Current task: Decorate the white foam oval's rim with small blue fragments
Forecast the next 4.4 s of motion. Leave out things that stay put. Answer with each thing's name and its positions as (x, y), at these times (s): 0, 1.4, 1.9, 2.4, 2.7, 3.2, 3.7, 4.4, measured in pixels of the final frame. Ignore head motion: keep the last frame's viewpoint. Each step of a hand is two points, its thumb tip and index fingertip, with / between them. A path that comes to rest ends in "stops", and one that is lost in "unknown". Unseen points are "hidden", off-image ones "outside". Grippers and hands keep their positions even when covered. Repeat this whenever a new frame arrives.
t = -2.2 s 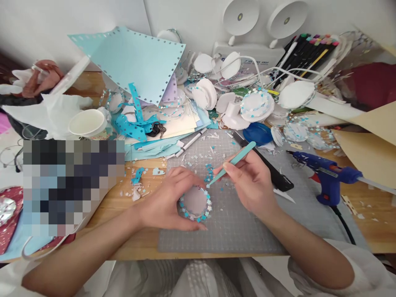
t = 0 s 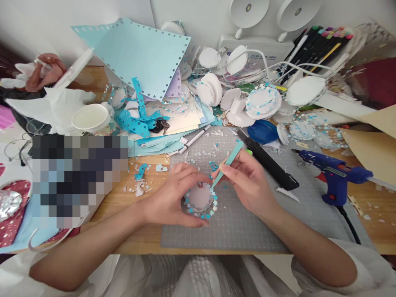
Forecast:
white foam oval with blue-decorated rim: (200, 200) (202, 206) stops
teal tweezers: (228, 163) (272, 186) (264, 181) (249, 168) (245, 179) (245, 181) (242, 174) (241, 170)
left hand: (209, 229)/(212, 184) (207, 247)/(217, 197) (207, 255)/(221, 192) (205, 192)/(205, 182) (204, 192)/(204, 185) (199, 186)/(204, 185) stops
right hand: (221, 166)/(223, 167) (253, 188)/(255, 187) (245, 182)/(248, 183) (236, 172)/(244, 171) (229, 180)/(238, 181) (228, 183)/(238, 180) (231, 179)/(239, 174) (234, 173)/(238, 168)

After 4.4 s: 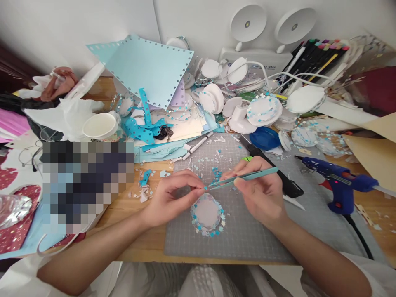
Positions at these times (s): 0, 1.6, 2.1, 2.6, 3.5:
teal tweezers: (244, 177) (187, 213) (176, 206) (179, 207) (181, 207)
blue hot glue gun: (338, 181) (338, 181) hidden hidden (257, 172)
left hand: (203, 192)/(206, 193) (194, 187)/(190, 201) (194, 184)/(184, 199) (197, 186)/(185, 200) (198, 191)/(186, 203)
right hand: (238, 180)/(241, 175) (245, 220)/(233, 220) unknown

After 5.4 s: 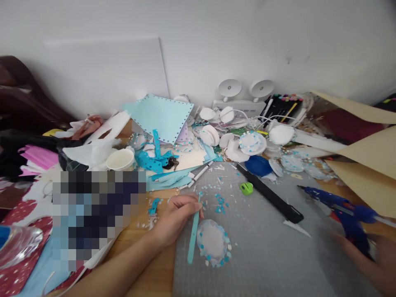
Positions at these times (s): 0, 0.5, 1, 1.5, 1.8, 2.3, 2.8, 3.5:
teal tweezers: (194, 231) (192, 222) (221, 217) (240, 191) (239, 190) (241, 195) (240, 195) (234, 196)
left hand: (203, 205)/(203, 219) (196, 197)/(196, 206) (199, 198)/(204, 209) (210, 225)/(204, 232) (211, 224)/(202, 234) stops

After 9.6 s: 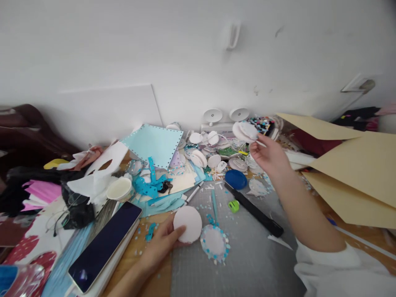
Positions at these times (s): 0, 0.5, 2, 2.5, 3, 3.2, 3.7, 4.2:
white foam oval with blue-decorated rim: (215, 243) (215, 243) (215, 243) (215, 243) (215, 243) (215, 243) (201, 161) hidden
plain white foam disc: (187, 224) (187, 228) (186, 224) (187, 223) (188, 224) (187, 222) (183, 219) (193, 233)
layered foam oval with blue dots: (246, 132) (212, 125) (210, 190) (215, 192) (197, 155) (190, 141) hidden hidden
left hand: (188, 227)/(187, 212) (187, 228)/(188, 212) (180, 223)/(177, 207) (180, 222)/(179, 209) (180, 223)/(179, 212) (179, 221)/(176, 210) (177, 219)/(173, 209) (181, 224)/(184, 215)
right hand: (257, 136)/(260, 138) (213, 126)/(211, 126) (201, 158)/(201, 151) (222, 188)/(220, 191) (205, 132)/(206, 136) (212, 247)/(198, 208) (206, 169)/(203, 154) (200, 129)/(203, 120)

